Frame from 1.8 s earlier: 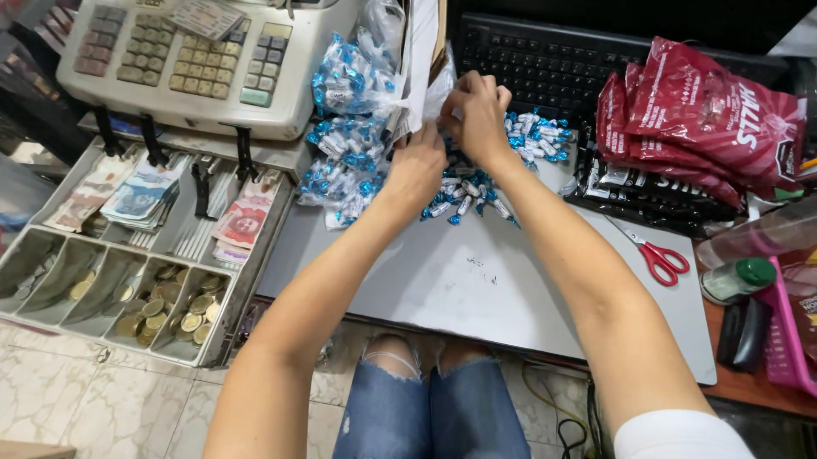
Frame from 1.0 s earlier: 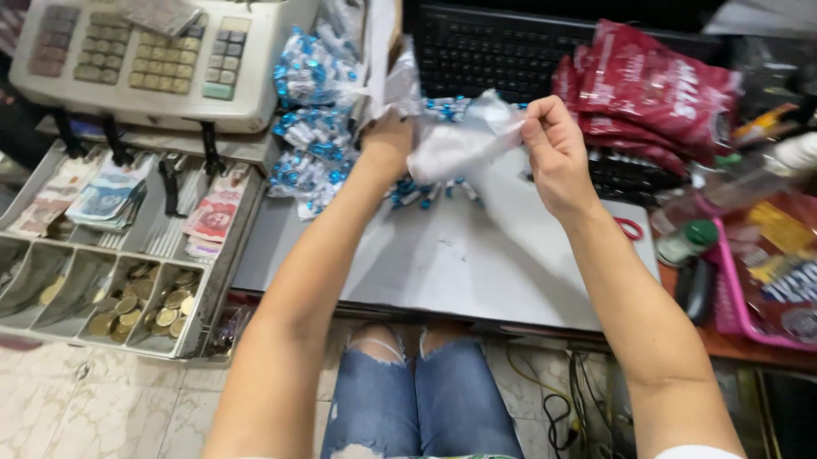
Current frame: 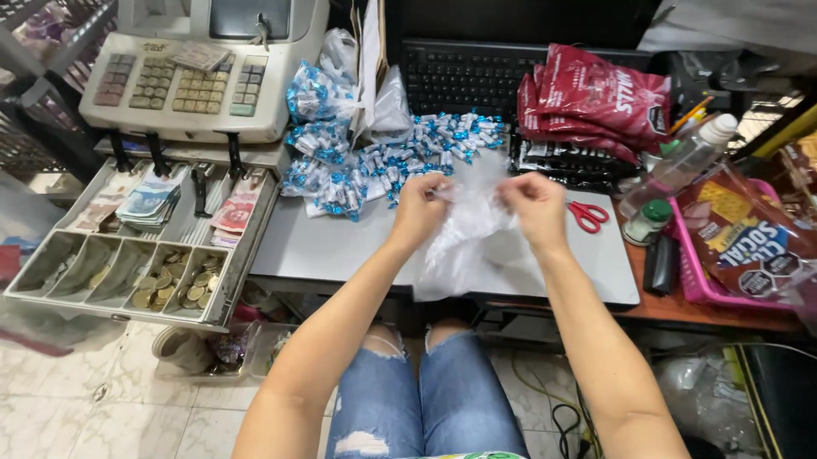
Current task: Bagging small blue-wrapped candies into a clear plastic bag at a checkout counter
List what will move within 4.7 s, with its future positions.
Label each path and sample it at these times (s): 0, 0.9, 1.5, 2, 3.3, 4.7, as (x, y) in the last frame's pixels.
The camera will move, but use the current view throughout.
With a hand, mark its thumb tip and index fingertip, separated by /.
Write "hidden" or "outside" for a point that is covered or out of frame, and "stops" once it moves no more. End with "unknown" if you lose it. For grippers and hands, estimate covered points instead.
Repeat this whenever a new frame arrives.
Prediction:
large clear plastic bag: (465, 232) (479, 206) (451, 190) (454, 185) (519, 284) hidden
small clear plastic bag: hidden hidden hidden hidden (497, 327) (373, 296)
left hand: (454, 204)/(458, 188) (439, 170)/(439, 160) (389, 130)/(396, 126) (404, 87)/(411, 86) (479, 315)/(477, 310) (352, 258)/(348, 260)
right hand: (501, 187)/(504, 185) (454, 182)/(456, 157) (434, 135)/(415, 121) (415, 127)/(399, 98) (545, 213)/(554, 214) unknown

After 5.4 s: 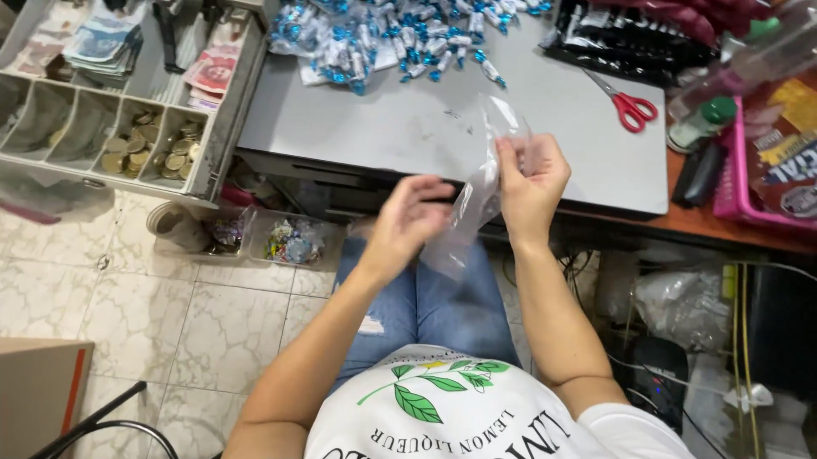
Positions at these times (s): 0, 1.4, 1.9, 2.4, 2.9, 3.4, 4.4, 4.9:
small clear plastic bag: (477, 191) (469, 289) (459, 266) (435, 273) (398, 278) (402, 274) (415, 265) (440, 256)
handful of blue-wrapped candies: hidden hidden hidden hidden hidden hidden outside (484, 169)
left hand: (451, 228)/(438, 179) (461, 257)/(447, 242) (424, 240)/(424, 244) (411, 253)/(437, 260) (393, 253)/(417, 249) (414, 240)/(406, 243) (399, 264)/(415, 254) (422, 255)/(435, 234)
right hand: (499, 138)/(509, 156) (474, 258)/(487, 254) outside outside outside outside outside (497, 165)/(492, 161)

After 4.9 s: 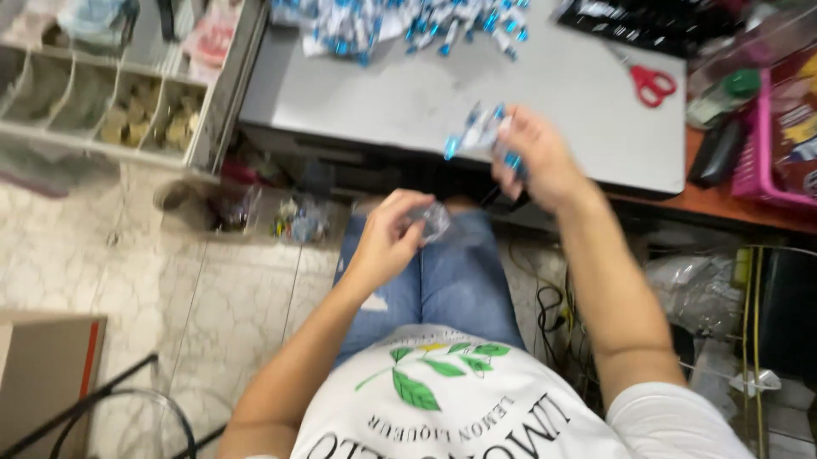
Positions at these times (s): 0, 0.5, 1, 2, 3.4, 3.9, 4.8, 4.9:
small clear plastic bag: (437, 227) (431, 242) (442, 251) (434, 256) (431, 239) (429, 241) (435, 218) (435, 219)
handful of blue-wrapped candies: (483, 138) (432, 221) (454, 228) (434, 242) (451, 196) hidden hidden hidden
left hand: (419, 226)/(432, 205) (426, 234)/(440, 203) (433, 243)/(444, 204) (421, 251)/(432, 248) (402, 224)/(425, 208) (416, 223)/(434, 195) (411, 212)/(432, 186) (413, 212)/(432, 186)
right hand: (496, 134)/(491, 130) (440, 228)/(436, 215) (444, 233)/(437, 219) (458, 258)/(441, 249) (482, 187)/(471, 187) (432, 238)/(424, 212) (537, 1)/outside (521, 7)/outside

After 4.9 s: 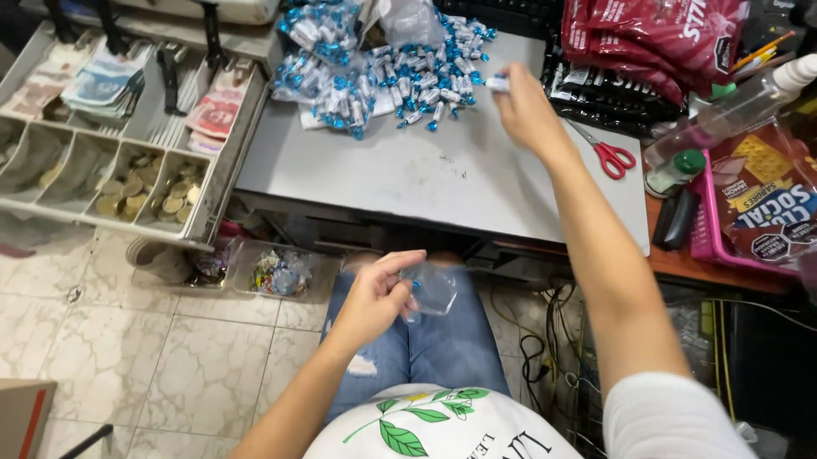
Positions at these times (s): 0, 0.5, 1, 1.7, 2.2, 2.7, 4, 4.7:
small clear plastic bag: (430, 289) (424, 289) (416, 282) (417, 273) (439, 274) (437, 285) (434, 281) (397, 283)
few blue-wrapped candies: (494, 84) (429, 260) (415, 262) hidden hidden hidden hidden hidden
handful of blue-wrapped candies: hidden hidden hidden (472, 78) (474, 173) hidden (434, 276) hidden
left hand: (409, 283)/(426, 258) (413, 273)/(429, 239) (407, 269)/(420, 238) (395, 276)/(412, 240) (418, 270)/(431, 235) (425, 281)/(441, 245) (422, 283)/(439, 249) (380, 294)/(389, 258)
right hand: (502, 99)/(498, 89) (458, 265)/(443, 253) (434, 273)/(420, 263) (466, 94)/(461, 85) (499, 166)/(487, 156) (455, 261)/(443, 233) (463, 289)/(452, 298) (407, 371)/(405, 345)

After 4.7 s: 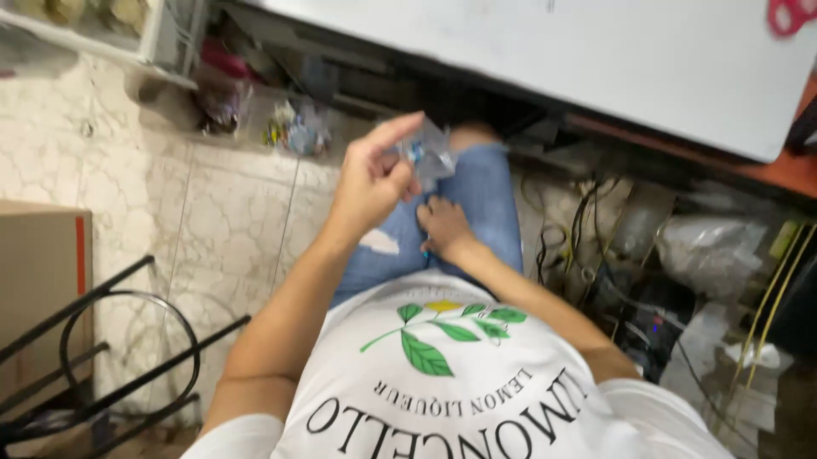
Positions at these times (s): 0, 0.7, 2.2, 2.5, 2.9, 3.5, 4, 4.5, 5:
small clear plastic bag: (428, 153) (451, 170) (435, 167) (447, 148) (435, 150) (446, 161) (441, 147) (446, 161) (456, 173)
blue-wrapped candy: (426, 251) (454, 164) hidden hidden hidden hidden hidden hidden hidden
handful of blue-wrapped candies: hidden hidden hidden outside outside outside (476, 120) (471, 142) (465, 167)
left hand: (405, 164)/(421, 118) (433, 172)/(448, 120) (420, 167)/(433, 118) (427, 161)/(440, 113) (410, 161)/(426, 112) (422, 165)/(443, 118) (420, 161)/(433, 113) (435, 168)/(446, 115) (448, 176)/(459, 123)
right hand: (424, 248)/(426, 221) (461, 151)/(455, 142) (456, 153)/(452, 142) outside outside outside (465, 128)/(456, 105) (460, 159)/(446, 124) (464, 182)/(466, 155)

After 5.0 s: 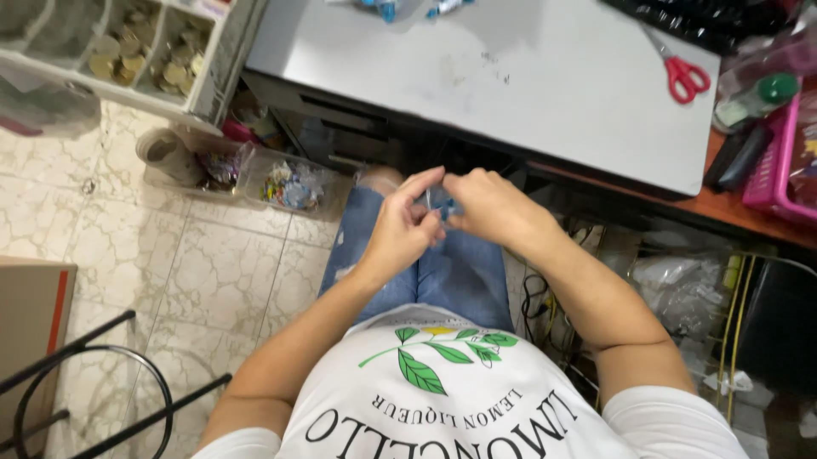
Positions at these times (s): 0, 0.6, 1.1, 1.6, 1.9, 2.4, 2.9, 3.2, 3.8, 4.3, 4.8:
small clear plastic bag: (440, 210) (420, 182) (437, 184) (462, 171) (465, 176) (461, 180) (437, 192) (428, 228) (370, 198) (390, 191) (443, 246)
handful of blue-wrapped candies: hidden outside outside (494, 158) (480, 144) (474, 149) hidden hidden hidden hidden hidden
left hand: (434, 213)/(441, 168) (407, 195)/(412, 157) (416, 194)/(425, 155) (440, 185)/(449, 133) (448, 191)/(455, 140) (450, 195)/(453, 144) (425, 200)/(438, 159) (417, 220)/(432, 215) (399, 199)/(409, 199) (428, 221)/(421, 219) (443, 224)/(455, 215)
right hand: (448, 219)/(449, 196) outside outside (495, 152)/(481, 148) (467, 150)/(460, 130) (479, 133)/(463, 129) (446, 221)/(446, 208) (431, 238)/(436, 238) (449, 242)/(452, 264) (437, 248)/(432, 243) (453, 220)/(449, 216)

